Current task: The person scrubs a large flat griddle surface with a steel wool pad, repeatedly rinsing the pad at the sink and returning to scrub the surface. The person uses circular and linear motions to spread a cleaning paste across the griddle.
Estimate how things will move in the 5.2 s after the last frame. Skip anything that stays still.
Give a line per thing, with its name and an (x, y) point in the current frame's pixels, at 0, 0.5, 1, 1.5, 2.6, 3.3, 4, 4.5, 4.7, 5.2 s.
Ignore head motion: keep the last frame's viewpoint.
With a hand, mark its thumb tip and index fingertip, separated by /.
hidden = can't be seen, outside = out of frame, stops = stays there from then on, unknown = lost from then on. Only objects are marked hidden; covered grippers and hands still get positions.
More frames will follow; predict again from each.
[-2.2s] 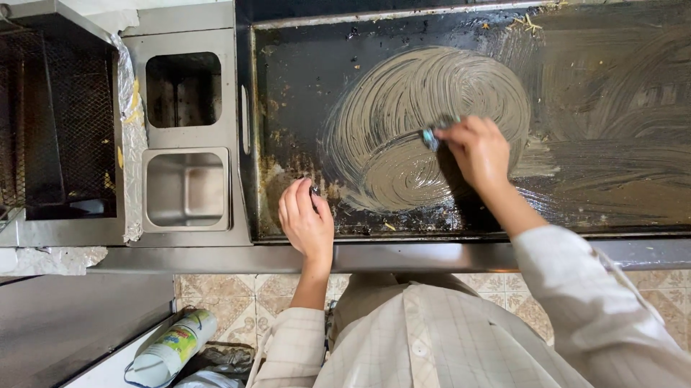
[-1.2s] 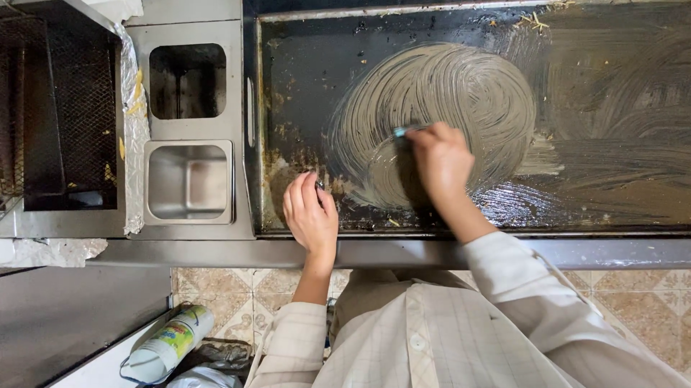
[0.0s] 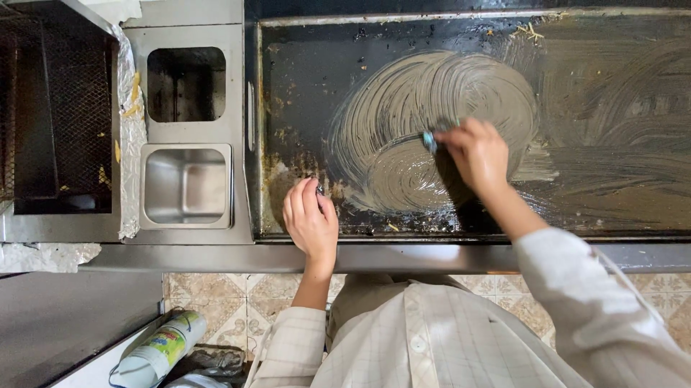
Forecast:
steel wool pad with blue sponge: (437, 138) (385, 190) (437, 126) (500, 64) (372, 177) (526, 100) (432, 124) (389, 200) (366, 177) (560, 92)
right hand: (448, 142)/(440, 139) (395, 198)/(385, 198) (444, 128)/(438, 131) (515, 76)/(510, 62) (382, 186)/(376, 181) (539, 110)/(538, 101) (446, 127)/(440, 124) (398, 207)/(390, 206) (375, 184)/(370, 187) (571, 104)/(572, 95)

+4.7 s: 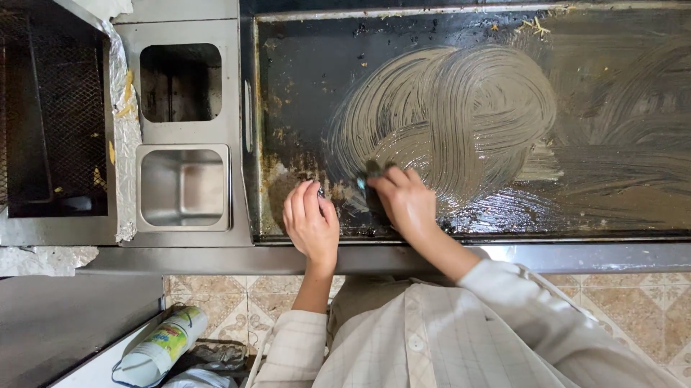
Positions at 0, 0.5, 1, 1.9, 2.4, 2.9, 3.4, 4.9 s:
steel wool pad with blue sponge: (369, 178) (569, 88) (373, 198) (360, 221) (564, 221) (495, 215) (375, 221) (550, 206)
right hand: (379, 185)/(374, 187) (580, 100)/(581, 91) (383, 206)/(375, 208) (360, 224)/(362, 234) (580, 230)/(566, 223) (505, 224)/(500, 232) (381, 228)/(381, 238) (574, 208)/(564, 200)

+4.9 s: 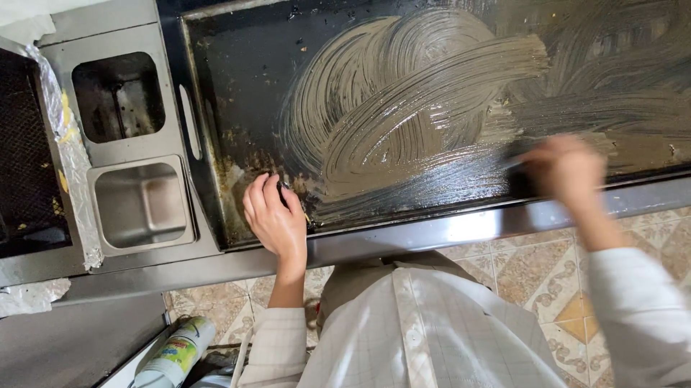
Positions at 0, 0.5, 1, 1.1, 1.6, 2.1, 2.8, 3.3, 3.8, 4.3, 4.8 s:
steel wool pad with blue sponge: (519, 164) (409, 165) (364, 160) (320, 187) (537, 74) (333, 139) (289, 148) (547, 11) (323, 60) outside outside
left hand: (283, 189)/(275, 178) (282, 187)/(274, 175) (282, 188)/(276, 177) (283, 189)/(276, 176) (280, 189)/(273, 178) (276, 191)/(269, 180) (275, 190)/(268, 179) (278, 192)/(261, 178) stops
right hand: (543, 162)/(531, 155) (406, 164)/(415, 158) (375, 155)/(373, 151) (325, 192)/(323, 194) (547, 79)/(552, 75) (337, 131)/(346, 126) (297, 148)/(299, 151) (561, 16)/(555, 6) (336, 55)/(327, 54) outside outside

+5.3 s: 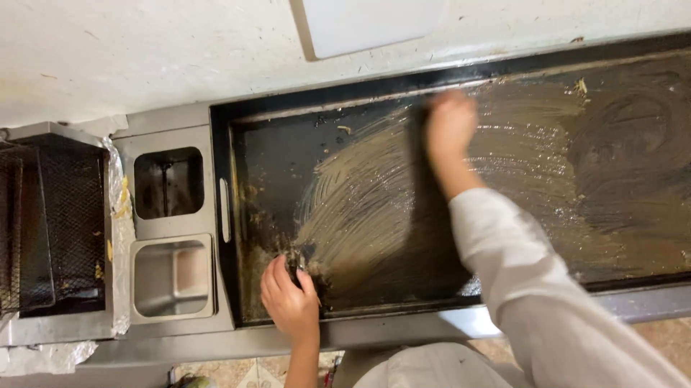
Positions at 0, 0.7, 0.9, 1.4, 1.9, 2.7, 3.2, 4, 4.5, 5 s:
steel wool pad with blue sponge: (431, 106) (427, 107) (415, 121) (428, 119) (412, 105) (355, 118) (285, 120) (307, 190) (309, 229) (376, 188)
left hand: (298, 272)/(281, 259) (297, 270)/(282, 259) (296, 271)/(282, 258) (289, 270)/(281, 260) (293, 276)/(287, 264) (293, 273)/(287, 264) (293, 270)/(287, 259) (289, 273)/(284, 264) (286, 274)/(280, 262) (280, 280)/(269, 265)
right hand: (444, 102)/(446, 103) (446, 102)/(437, 102) (425, 116)/(430, 114) (432, 116)/(438, 118) (419, 109)/(415, 109) (359, 114)/(364, 112) (295, 122)/(296, 122) (311, 193)/(311, 192) (309, 226)/(315, 227) (387, 177)/(391, 176)

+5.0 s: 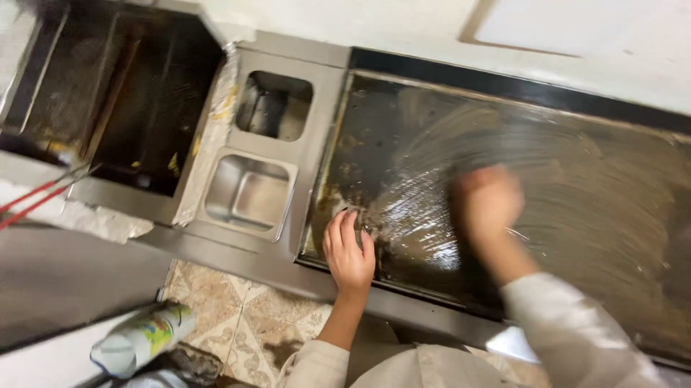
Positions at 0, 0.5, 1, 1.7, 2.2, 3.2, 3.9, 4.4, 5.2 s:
steel wool pad with blue sponge: (462, 184) (391, 100) (360, 85) (319, 231) (323, 251) (524, 269) (347, 242) (392, 189) (351, 88)
left hand: (361, 230)/(357, 212) (324, 222)/(325, 205) (330, 227)/(321, 210) (280, 248)/(273, 231) (279, 271)/(271, 255) (361, 236)/(359, 222) (313, 228)/(304, 215) (298, 224)/(290, 210) (298, 215)/(290, 204)
right hand: (481, 177)/(483, 178) (393, 103)/(399, 107) (367, 87)/(367, 91) (323, 234)/(325, 236) (324, 252)/(325, 257) (532, 276)/(527, 268) (345, 256)/(347, 262) (409, 177)/(407, 169) (353, 93)/(358, 95)

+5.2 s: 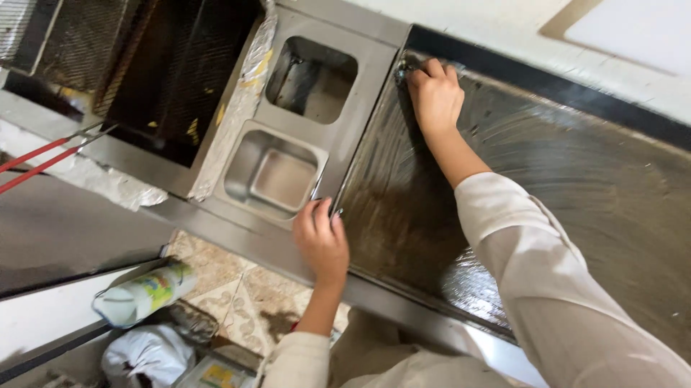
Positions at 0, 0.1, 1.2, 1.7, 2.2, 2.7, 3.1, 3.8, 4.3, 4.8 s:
steel wool pad with blue sponge: (409, 72) (445, 74) (519, 110) (610, 205) (482, 270) (535, 287) (682, 339) outside outside outside
left hand: (336, 212)/(329, 198) (336, 213)/(330, 200) (341, 214)/(338, 199) (337, 216)/(336, 206) (344, 227)/(342, 205) (472, 282)/(488, 238) (513, 309)/(537, 264) (676, 338)/outside outside outside
right hand: (411, 78)/(416, 82) (447, 73)/(448, 80) (518, 118)/(522, 114) (643, 199)/(634, 203) (495, 286)/(485, 275) (546, 298)/(549, 297) (690, 348)/(687, 341) outside outside outside

